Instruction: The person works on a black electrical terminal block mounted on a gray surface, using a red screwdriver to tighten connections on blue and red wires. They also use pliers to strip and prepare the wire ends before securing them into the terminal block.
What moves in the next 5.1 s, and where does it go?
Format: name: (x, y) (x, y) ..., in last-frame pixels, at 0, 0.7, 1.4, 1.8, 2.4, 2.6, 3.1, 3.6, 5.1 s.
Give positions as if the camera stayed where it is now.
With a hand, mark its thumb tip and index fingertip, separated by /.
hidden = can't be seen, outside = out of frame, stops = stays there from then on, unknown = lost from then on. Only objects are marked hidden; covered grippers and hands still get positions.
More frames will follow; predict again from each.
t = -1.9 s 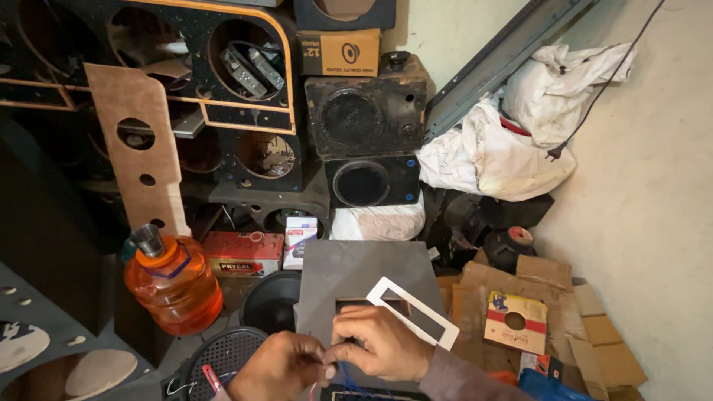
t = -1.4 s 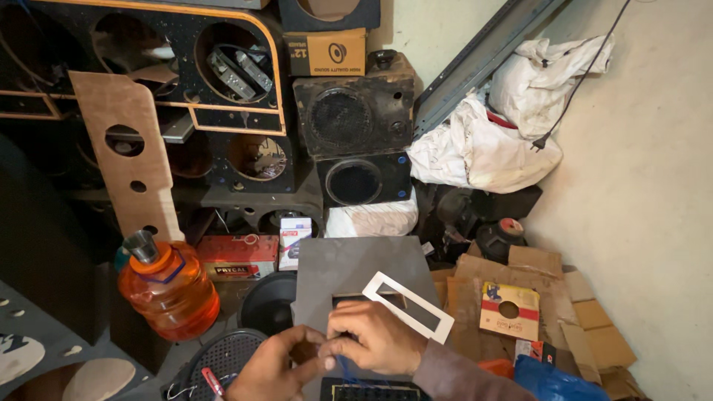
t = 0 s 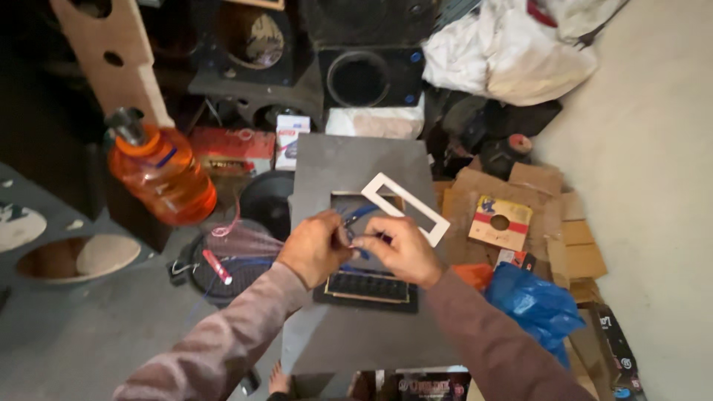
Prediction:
red wire: (251, 236) (248, 265) (268, 279) (264, 279) (278, 287) (297, 290) (312, 293) (312, 277) (314, 282)
left hand: (353, 254)/(341, 244) (347, 253)/(349, 241) (357, 247)/(365, 231) (357, 258)/(364, 246) (381, 282)/(392, 269) (389, 282)/(396, 269) (389, 289)/(391, 280) (374, 275)/(374, 270) (390, 283)/(387, 277)
right hand: (359, 241)/(368, 245) (373, 255)/(371, 230) (372, 233)/(381, 226) (408, 257)/(397, 242) (416, 268)/(411, 264) (416, 270)/(413, 266) (433, 282)/(418, 282) (417, 296)/(428, 266) (405, 294)/(410, 270)

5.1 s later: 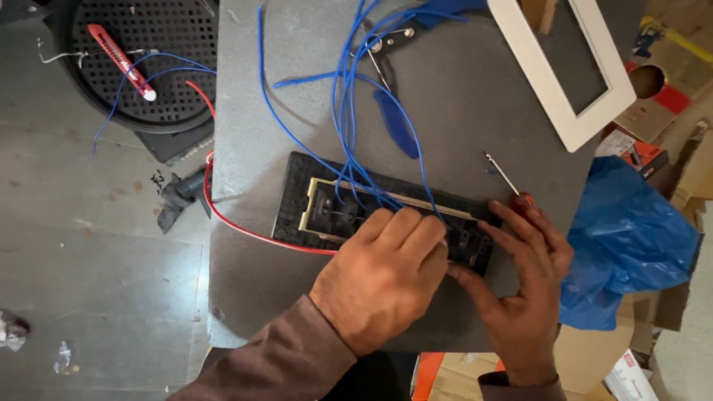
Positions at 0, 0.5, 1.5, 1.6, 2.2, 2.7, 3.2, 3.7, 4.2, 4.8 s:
red wire: (247, 234) (253, 229) (258, 266) (258, 259) (277, 268) (277, 288) (264, 283) (256, 275) (192, 284) (202, 257)
red-handled screwdriver: (521, 198) (521, 198) (521, 198) (521, 198) (521, 198) (521, 198) (521, 198) (521, 198) (493, 223) (565, 313)
left hand: (433, 275)/(432, 255) (438, 274)/(443, 249) (447, 258)/(447, 238) (448, 250)/(443, 238) (439, 239)/(440, 230) (426, 251)/(440, 237) (429, 260)/(443, 232) (424, 263)/(434, 243) (395, 247)/(403, 230) (416, 286)/(417, 248)
right hand: (450, 269)/(480, 226) (453, 268)/(485, 224) (454, 267)/(490, 226) (454, 267)/(490, 227) (453, 261)/(489, 224) (456, 270)/(491, 232) (461, 271)/(494, 235) (457, 277)/(493, 239) (509, 268)/(534, 242) (588, 371)/(617, 336)

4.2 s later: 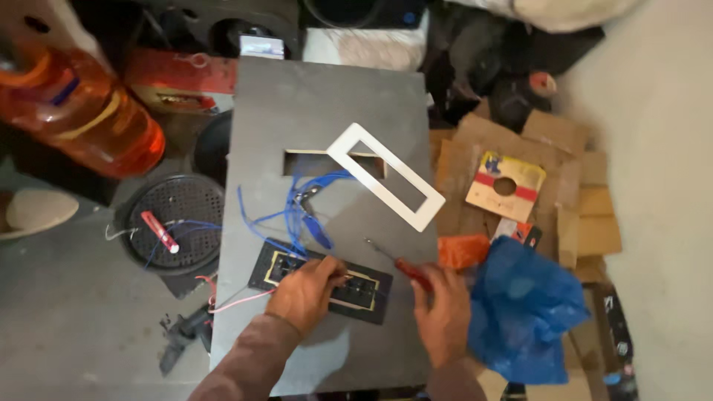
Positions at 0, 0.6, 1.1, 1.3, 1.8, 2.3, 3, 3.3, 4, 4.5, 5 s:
red wire: (228, 305) (231, 301) (234, 299) (234, 299) (232, 299) (233, 303) (235, 303) (236, 304) (243, 306) (237, 302) (274, 320)
red-handled screwdriver: (403, 266) (434, 301) (398, 301) (393, 300) (368, 292) (365, 291) (369, 297) (372, 298) (361, 298) (427, 268) (416, 249)
left hand: (337, 278)/(340, 269) (353, 302)/(349, 277) (354, 299)/(349, 281) (352, 299)/(348, 280) (349, 298)/(347, 282) (349, 298)/(348, 282) (351, 300)/(349, 286) (352, 300)/(351, 285) (351, 301)/(357, 282) (338, 294)/(348, 284) (350, 317)/(357, 304)
right hand: (407, 285)/(417, 268) (434, 318)/(443, 295) (393, 313)/(401, 294) (387, 313)/(394, 293) (370, 301)/(369, 275) (359, 311)/(365, 273) (374, 315)/(370, 293) (373, 312)/(379, 293) (380, 323)/(358, 301) (429, 281)/(443, 265) (380, 336)/(386, 312)

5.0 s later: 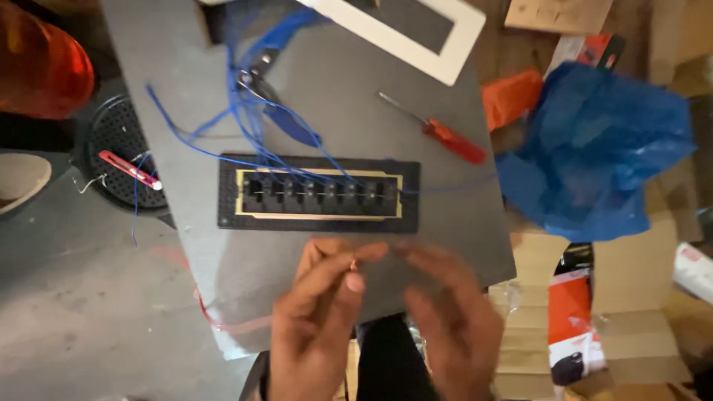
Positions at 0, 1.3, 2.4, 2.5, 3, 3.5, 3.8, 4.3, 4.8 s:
red wire: (239, 326) (373, 292) (348, 295) (361, 299) (413, 247) (469, 309) (402, 245) (461, 304) (439, 315)
left hand: (363, 286)/(371, 265) (368, 277)/(364, 283) (330, 293)/(321, 291) (346, 292)/(337, 290) (382, 253)/(372, 231) (385, 232)/(386, 207) (383, 236)/(383, 210) stops
right hand: (414, 293)/(418, 257) (371, 304)/(374, 296) (372, 315)/(375, 303) (375, 311)/(377, 310) (416, 263)/(425, 248) (398, 252)/(414, 246) (399, 254)/(412, 244) (399, 248)/(410, 239) (393, 244)/(401, 238)

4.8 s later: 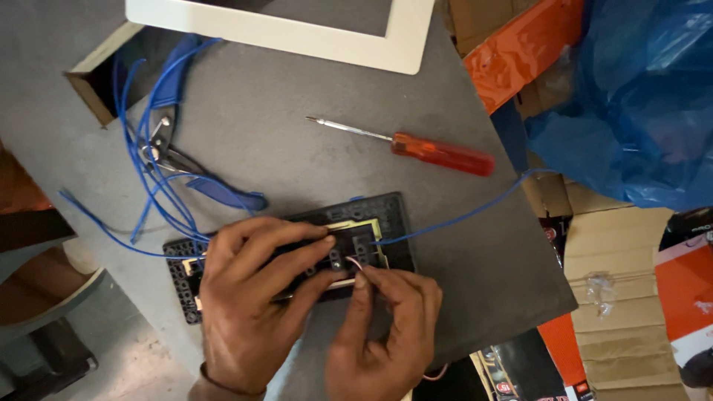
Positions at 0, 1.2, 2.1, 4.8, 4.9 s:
red wire: (435, 375) (342, 266) hidden hidden hidden
left hand: (332, 269)/(324, 238) (312, 283)/(303, 247) (95, 400)/(77, 357) outside outside
right hand: (361, 277)/(368, 268) (347, 281)/(352, 270) (229, 349)/(241, 329) unknown

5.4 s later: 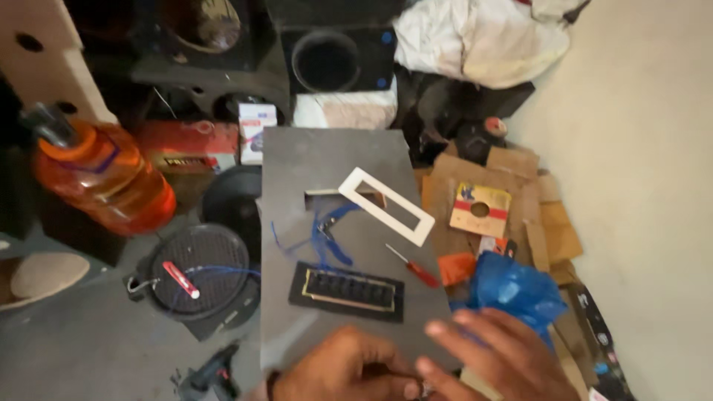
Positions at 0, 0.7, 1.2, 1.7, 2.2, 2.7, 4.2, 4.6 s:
red wire: hidden (247, 394) (257, 356) (228, 362) (245, 366) (294, 387) (287, 378) outside
left hand: (404, 390)/(404, 390) (382, 395)/(377, 370) (378, 383)/(379, 361) (369, 382)/(377, 361) (361, 388)/(381, 360) outside/(404, 382) outside/(400, 390) outside/(394, 387)
right hand: (442, 381)/(432, 361) (409, 394)/(411, 395) (420, 383)/(407, 364) (414, 380)/(411, 363) (410, 374)/(413, 363) (425, 386)/(430, 379) (432, 400)/(421, 391) outside/(419, 388)

